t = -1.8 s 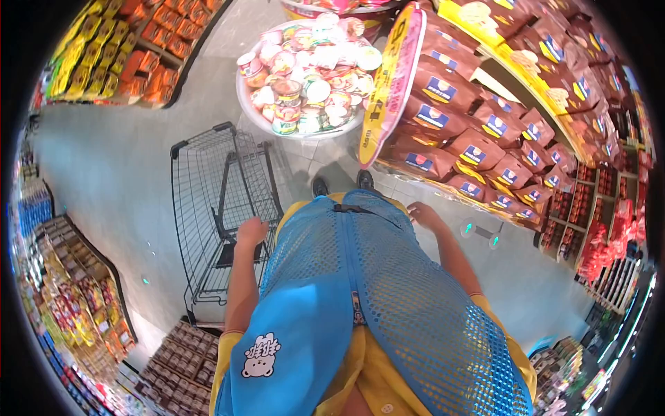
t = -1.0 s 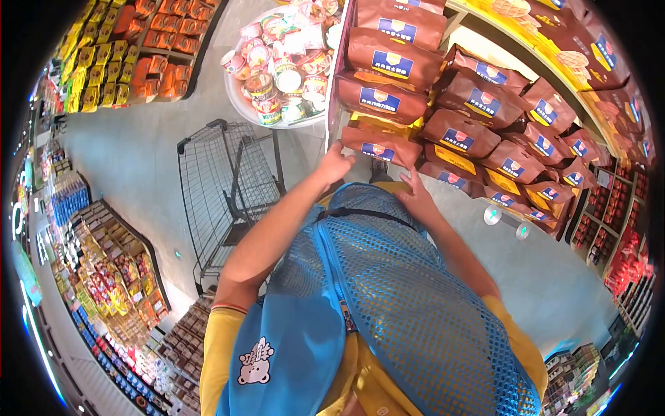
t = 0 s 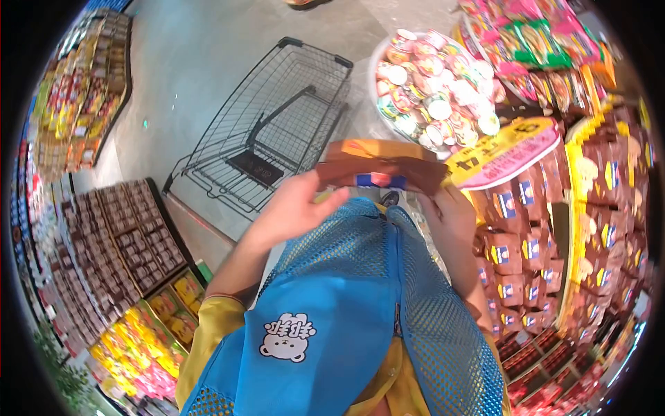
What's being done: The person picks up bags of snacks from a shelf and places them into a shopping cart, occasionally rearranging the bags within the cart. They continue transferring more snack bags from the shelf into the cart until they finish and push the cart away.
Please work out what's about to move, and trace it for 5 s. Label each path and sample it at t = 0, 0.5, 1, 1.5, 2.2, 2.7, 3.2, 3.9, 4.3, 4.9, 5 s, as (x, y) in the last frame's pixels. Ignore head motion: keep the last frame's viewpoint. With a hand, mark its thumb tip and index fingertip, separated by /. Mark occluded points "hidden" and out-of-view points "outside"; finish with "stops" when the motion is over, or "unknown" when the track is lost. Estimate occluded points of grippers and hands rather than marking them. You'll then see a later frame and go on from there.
brown and orange snack bag: (381, 170) (260, 154) (276, 143) (268, 136) (268, 121) (272, 122) (269, 128) (275, 130) stops
brown and orange snack bag: (503, 206) (503, 206) (503, 206) (503, 206) (503, 206) (503, 206) (503, 206) (503, 206) (502, 204) (510, 224) (516, 241)
left hand: (348, 198)/(344, 172) (221, 169)/(246, 168) (246, 145)/(261, 153) (246, 133)/(251, 138) (268, 129)/(264, 116) (282, 122)/(280, 114) (283, 129)/(284, 120) (393, 178)/(403, 173) (476, 206)/(476, 179) (487, 221)/(497, 204) (492, 251)/(497, 228)
right hand: (422, 199)/(432, 195) (268, 141)/(269, 131) (282, 134)/(278, 118) (269, 127)/(272, 115) (276, 125)/(280, 119) (282, 128)/(282, 126) (297, 139)/(287, 135) (447, 211)/(442, 207) (487, 233)/(493, 230) (489, 253)/(503, 247) (502, 265)/(503, 261)

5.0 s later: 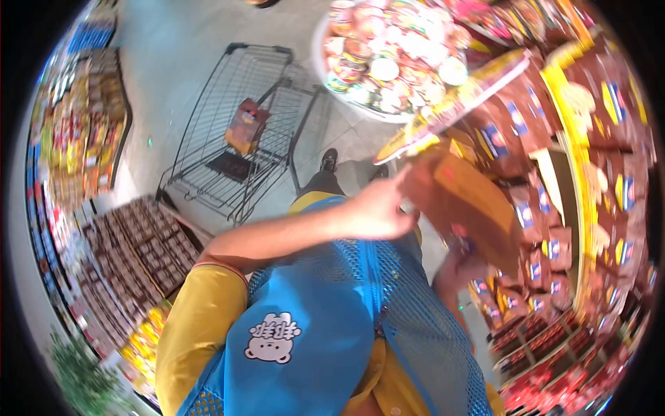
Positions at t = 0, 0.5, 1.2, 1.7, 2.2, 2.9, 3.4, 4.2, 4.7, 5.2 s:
brown and orange snack bag: (462, 206) (215, 110) (227, 120) (232, 126) stops
brown and yellow snack bag: (495, 140) (495, 140) (495, 140) (495, 140) (495, 140) (495, 140) (493, 143) (483, 177) (216, 81) (224, 73)
left hand: (412, 222)/(423, 190) (185, 144)/(169, 127) (208, 122)/(207, 117) (229, 127)/(223, 112) (230, 133)/(226, 121) (368, 159)/(385, 150) (464, 151)/(453, 110) (414, 201)/(417, 168) (197, 123)/(192, 110) (210, 89)/(206, 85)
right hand: (451, 240)/(454, 235) (251, 129)/(245, 113) (231, 117)/(239, 126) (240, 127)/(240, 131) (229, 118)/(234, 122) (407, 169)/(409, 160) (477, 179)/(499, 181) (492, 212)/(532, 208) (255, 83)/(252, 69) (237, 74)/(242, 75)

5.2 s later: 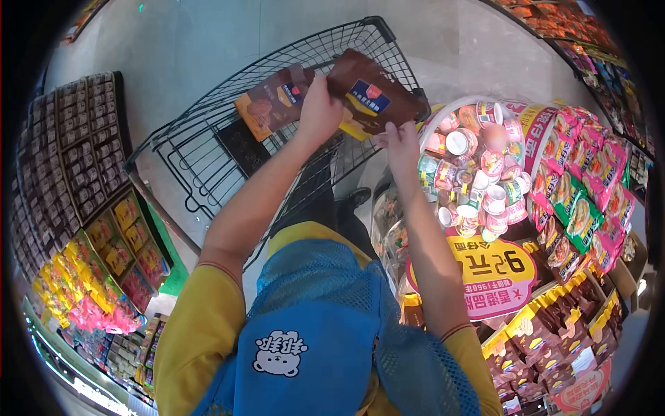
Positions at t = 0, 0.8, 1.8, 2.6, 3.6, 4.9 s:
brown and yellow snack bag: (374, 98) (345, 69) (351, 78) (351, 78) (351, 78) hidden
brown and yellow snack bag: hidden hidden hidden (489, 303) (498, 330) (343, 69)
left hand: (334, 95)/(330, 79) (351, 90)/(360, 69) (448, 271)/(460, 264) (482, 306)/(492, 288) (468, 374)/(502, 371) (342, 93)/(352, 68)
right hand: (389, 122)/(392, 131) (364, 91)/(363, 89) (438, 303)/(432, 297) (473, 322)/(475, 322) (492, 334)/(504, 331) (356, 99)/(361, 91)

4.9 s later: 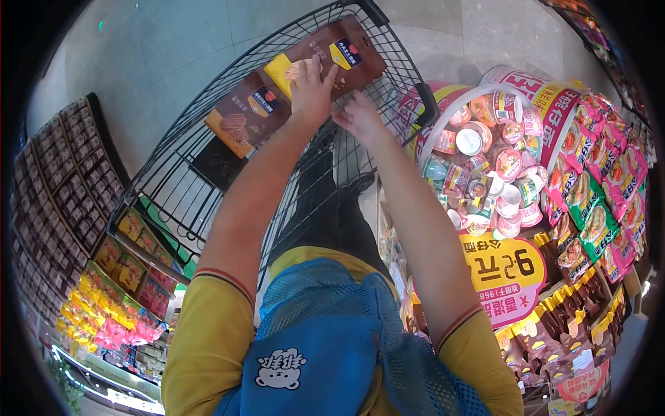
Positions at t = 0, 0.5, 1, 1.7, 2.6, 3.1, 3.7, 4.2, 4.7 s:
brown and orange snack bag: (515, 303) (515, 303) (515, 303) (507, 303) (481, 369) (435, 275) (262, 145) (243, 121) (246, 117)
left hand: (326, 98)/(336, 65) (324, 104)/(321, 73) (407, 313)/(415, 302) (497, 332)/(503, 324) (460, 398)/(481, 400) (378, 352)/(401, 360) (227, 145)/(217, 123) (253, 157)/(241, 127) (254, 147)/(233, 124)
right hand: (344, 106)/(350, 90) (382, 198)/(373, 176) (428, 347)/(426, 334) (485, 340)/(491, 333) (468, 387)/(475, 382) (428, 331)/(433, 321) (281, 181)/(282, 180) (265, 184)/(269, 165) (375, 239)/(368, 219)

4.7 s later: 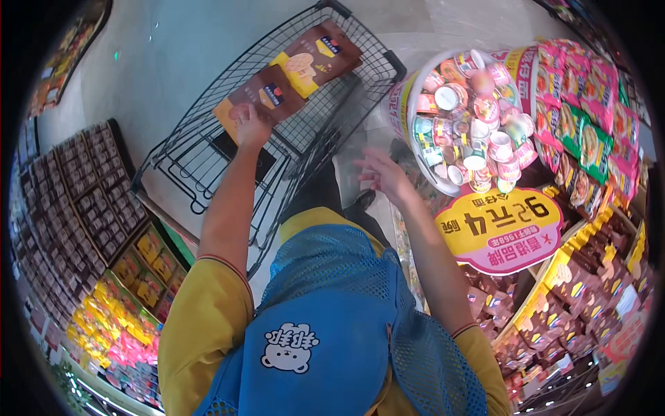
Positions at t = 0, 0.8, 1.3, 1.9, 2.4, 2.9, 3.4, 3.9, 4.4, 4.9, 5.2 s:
brown and yellow snack bag: (450, 311) (450, 311) (448, 306) (447, 299) (444, 311) (436, 299) (299, 189) (288, 145) (290, 147) stops
left hand: (267, 119)/(249, 102) (440, 318)/(447, 312) (439, 299)/(448, 287) (441, 300)/(446, 292) (439, 318)/(437, 309) (418, 324)/(421, 313) (271, 235)/(259, 218) (261, 174)/(254, 161) (282, 174)/(280, 166) (289, 167)/(286, 159) (286, 170)/(288, 170)
right hand: (372, 162)/(365, 152) (419, 311)/(417, 301) (435, 319)/(437, 311) (430, 309)/(437, 304) (432, 318)/(438, 314) (435, 317)/(447, 311) (332, 225)/(336, 213) (299, 152)/(311, 150) (297, 152)/(307, 137) (304, 145)/(306, 141) (302, 149)/(303, 139)

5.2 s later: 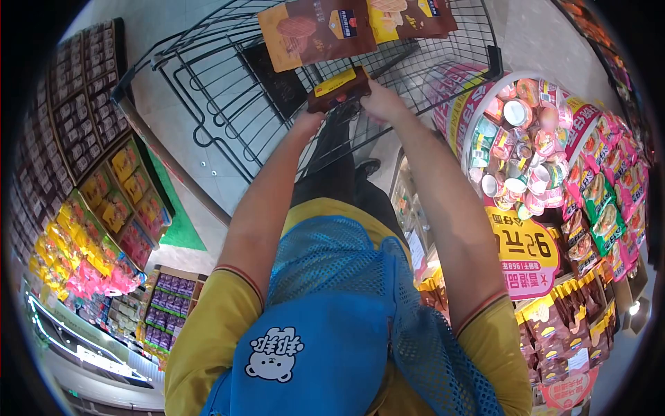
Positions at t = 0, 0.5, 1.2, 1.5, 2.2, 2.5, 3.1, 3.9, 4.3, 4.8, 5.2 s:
brown and yellow snack bag: (455, 297) (455, 297) (455, 297) (455, 297) (454, 294) (449, 318) (463, 160) (395, 76) (399, 56) stops
left hand: (324, 115)/(325, 115) (316, 126)/(306, 124) (463, 335)/(465, 328) (465, 321)/(467, 312) (449, 300)/(451, 290) (444, 333)/(446, 323) (439, 242)/(430, 199) (376, 96)/(379, 94) (393, 107)/(390, 110) (443, 130)/(443, 117) (485, 310)/(486, 301)
right hand: (365, 100)/(367, 89) (390, 167)/(385, 150) (448, 309)/(457, 304) (446, 320)/(453, 318) (441, 303)/(443, 305) (440, 334)/(448, 335) (513, 245)/(529, 231) (435, 103)/(434, 79) (427, 113)/(426, 92) (461, 236)/(459, 214) (463, 323)/(468, 308)

